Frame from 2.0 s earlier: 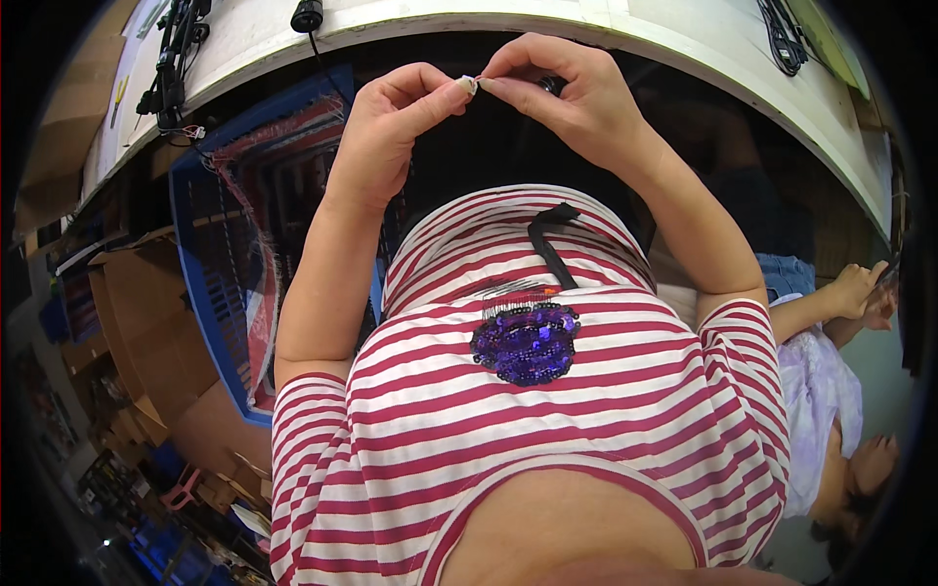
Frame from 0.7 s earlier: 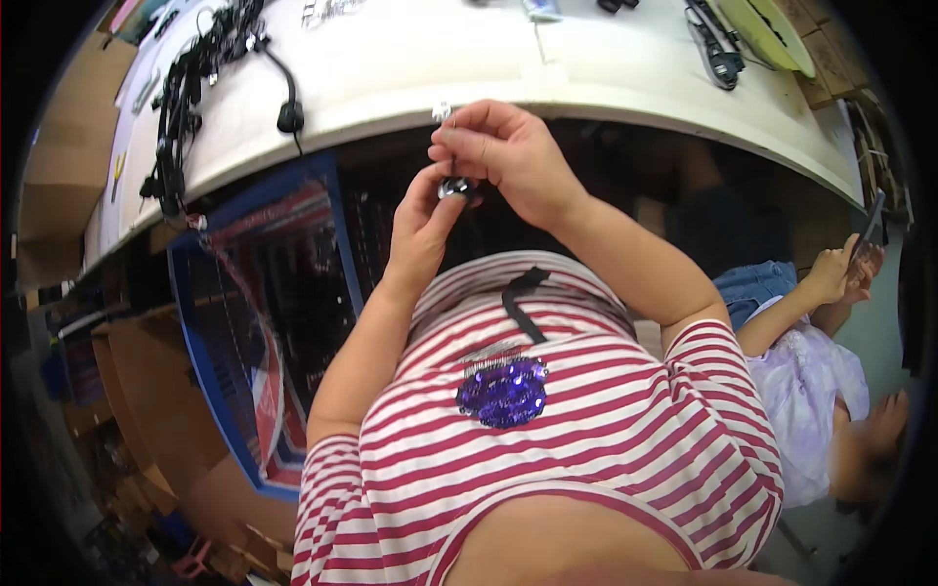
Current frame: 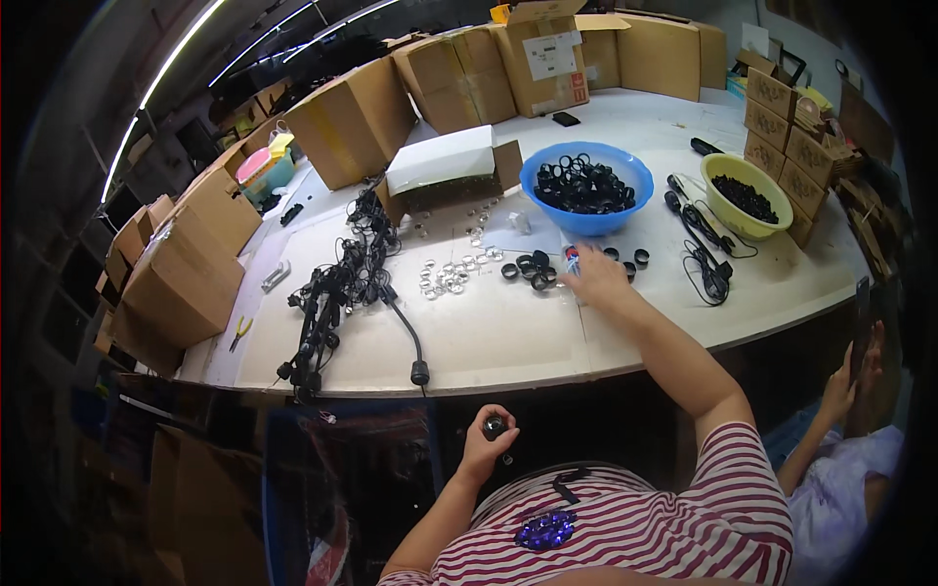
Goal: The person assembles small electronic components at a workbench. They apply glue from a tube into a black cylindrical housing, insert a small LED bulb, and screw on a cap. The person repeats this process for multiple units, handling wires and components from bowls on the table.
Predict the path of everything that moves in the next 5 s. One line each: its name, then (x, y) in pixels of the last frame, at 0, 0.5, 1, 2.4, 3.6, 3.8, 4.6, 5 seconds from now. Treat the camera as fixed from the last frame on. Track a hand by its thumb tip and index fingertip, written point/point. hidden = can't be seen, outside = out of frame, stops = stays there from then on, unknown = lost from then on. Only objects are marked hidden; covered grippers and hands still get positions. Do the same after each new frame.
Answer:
black gooseneck lamp with cylindrical housing and cord: (494, 428) (487, 410) (485, 398) (498, 399) (502, 393) (490, 394) (500, 410) (509, 410)
white glue tube: (572, 261) (573, 260) (532, 374) (544, 400) (569, 398) (611, 381) (592, 403) (589, 409)
left hand: (519, 433)/(506, 417) (516, 412)/(508, 407) (521, 395)/(516, 386) (534, 397)/(530, 382) (533, 393)/(518, 373) (511, 398)/(503, 382) (530, 414)/(516, 412) (531, 418)/(522, 411)
right hand: (567, 280)/(579, 249) (572, 265)/(569, 271) (527, 382)/(523, 363) (543, 387)/(544, 393) (559, 371)/(552, 383) (593, 351)/(590, 380) (565, 380)/(589, 409) (553, 389)/(578, 418)

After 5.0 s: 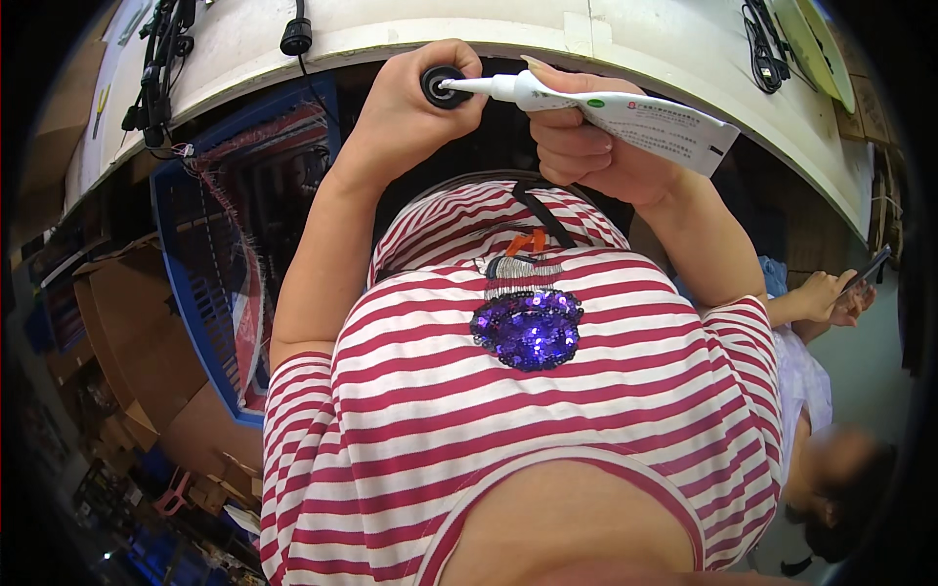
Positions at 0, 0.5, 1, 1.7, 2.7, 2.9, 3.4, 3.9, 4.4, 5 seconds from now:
black gooseneck lamp with cylindrical housing and cord: (444, 86) (448, 91) (451, 86) (457, 65) (433, 38) (442, 41) (452, 68) (452, 86) (414, 103) (381, 77)
white glue tube: (616, 114) (571, 145) (594, 125) (609, 7) outside stops
left hand: (483, 104)/(469, 90) (482, 110)/(470, 94) (484, 106)/(472, 87) (488, 93)/(490, 56) (468, 46)/outside (475, 49)/outside (491, 88)/(485, 13) (476, 108)/(477, 46) (377, 102)/(426, 78) (355, 76)/(390, 41)
right hand: (541, 59)/(581, 122) (510, 93)/(493, 110) (507, 75)/(511, 114) outside (468, 158)/(463, 154) (470, 151)/(467, 153) (467, 160)/(476, 161) (461, 177)/(461, 159) (443, 136)/(441, 128) (441, 164)/(447, 166)

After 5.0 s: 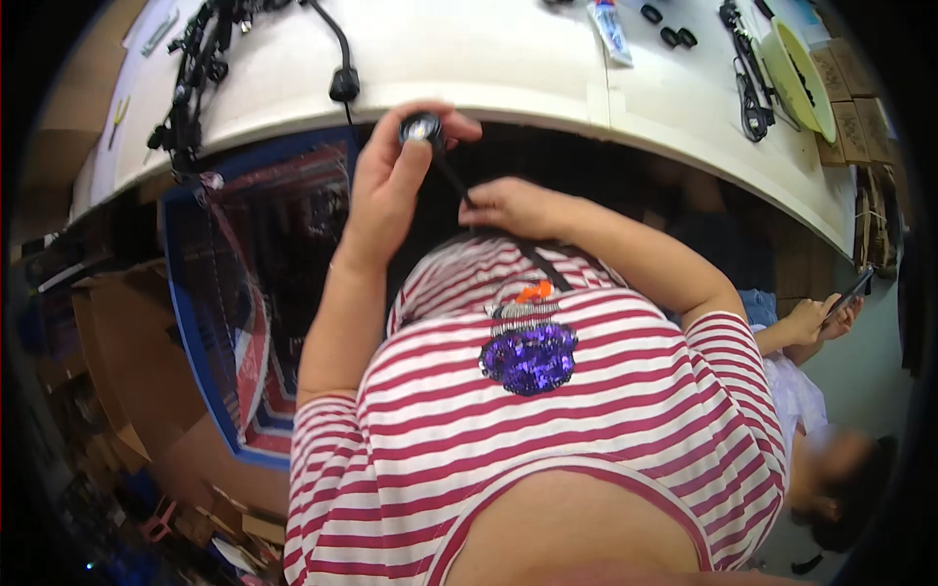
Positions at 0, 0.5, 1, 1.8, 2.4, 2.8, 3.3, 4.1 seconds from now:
black gooseneck lamp with cylindrical housing and cord: (422, 135) (334, 171) (388, 195) (435, 115) (511, 139) (497, 139) (483, 140) (537, 150)
small clear lens: hidden hidden outside (453, 33) (528, 130) (498, 137) (481, 134) (542, 144)
black ring cap: (670, 37) (670, 37) (670, 37) (670, 37) (670, 37) (658, 30) (640, 63) (574, 139)
left hand: (420, 140)/(442, 104) (319, 196)/(354, 117) (390, 220)/(412, 132) (438, 134)/(468, 120) (525, 150)/(520, 154) (511, 155)/(516, 136) (499, 158)/(506, 137) (540, 178)/(548, 157)
right hand: (467, 219)/(470, 220) (424, 19)/(418, 5) outside (469, 34)/(470, 26) (547, 142)/(525, 113) (647, 31)/(649, 29) (637, 53)/(642, 69) (588, 158)/(569, 112)

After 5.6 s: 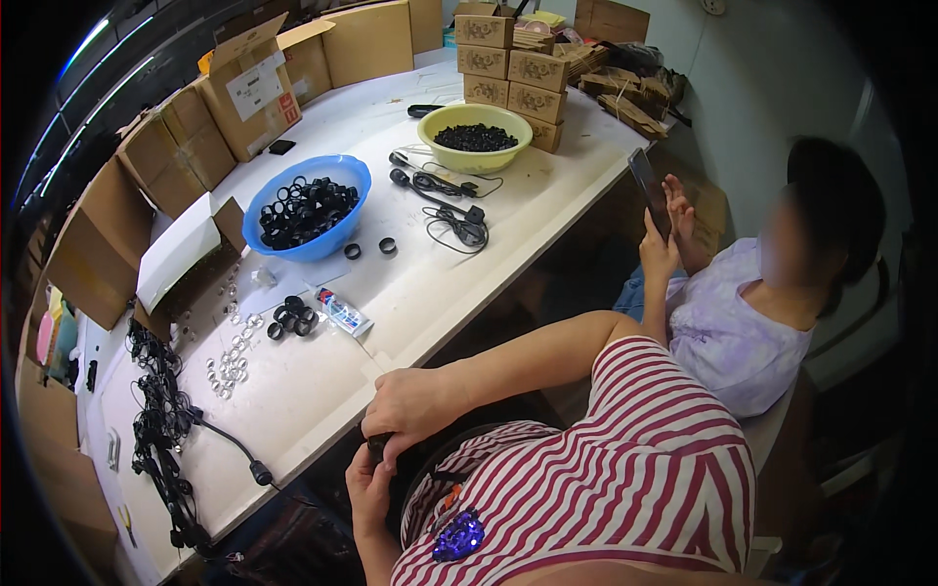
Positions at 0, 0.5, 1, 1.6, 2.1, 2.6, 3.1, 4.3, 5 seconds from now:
black gooseneck lamp with cylindrical housing and cord: (377, 445) (377, 450) (361, 440) (363, 430) (367, 434) (373, 422) (363, 414) (443, 170) (425, 210)
black ring cap: (377, 438) (380, 443) (374, 434) (397, 425) (385, 420) (374, 416) (360, 409) hidden hidden
left hand: (390, 457)/(390, 449) (388, 458)/(387, 446) (384, 454)/(383, 448) (390, 443)/(387, 444) (381, 438)/(381, 437) (392, 435)/(380, 424) (378, 424)/(366, 416) (302, 458)/(302, 437) unknown
right hand: (401, 456)/(374, 436) (401, 459)/(373, 440) (393, 454)/(377, 424) (399, 453)/(383, 419) (392, 444)/(385, 413) (388, 426)/(378, 401) (367, 416)/(362, 391) outside (381, 315)/(343, 288)

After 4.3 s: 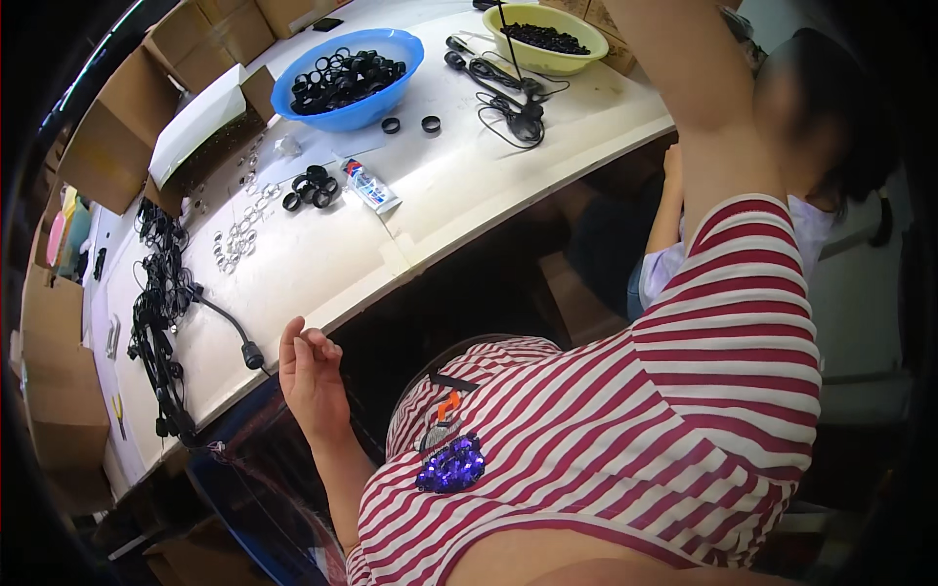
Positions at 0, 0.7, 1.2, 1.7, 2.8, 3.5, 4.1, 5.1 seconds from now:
black gooseneck lamp with cylindrical housing and cord: (510, 51) (477, 93) stops
black gooseneck lamp with cylindrical housing and cord: hidden hidden hidden hidden hidden (153, 376) (152, 369) (73, 372)

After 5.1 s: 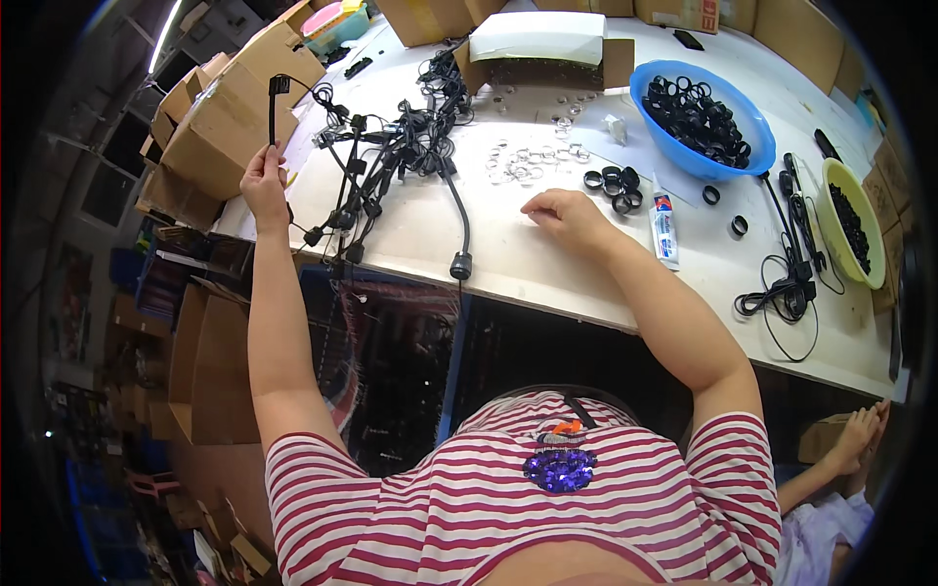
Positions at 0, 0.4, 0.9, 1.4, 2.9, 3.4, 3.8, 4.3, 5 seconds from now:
black gooseneck lamp with cylindrical housing and cord: (273, 135) (276, 146) (290, 146) (329, 139) (468, 268) (540, 324) (510, 306) (572, 360) (464, 338)
left hand: (273, 148)/(280, 144) (280, 156)/(289, 152) (292, 156)/(298, 156) (326, 151)/(329, 151) (425, 322)/(412, 303) (443, 283)/(489, 233) (488, 303)/(511, 258) (579, 365)/(582, 361) (485, 331)/(509, 310)
right hand: (537, 216)/(529, 211) (538, 216)/(529, 211) (537, 217)/(529, 212) (537, 220)/(529, 215) (537, 316)/(538, 317) (573, 356)/(569, 365) (564, 363)/(560, 363) (589, 369)/(586, 331) (543, 404)/(552, 358)

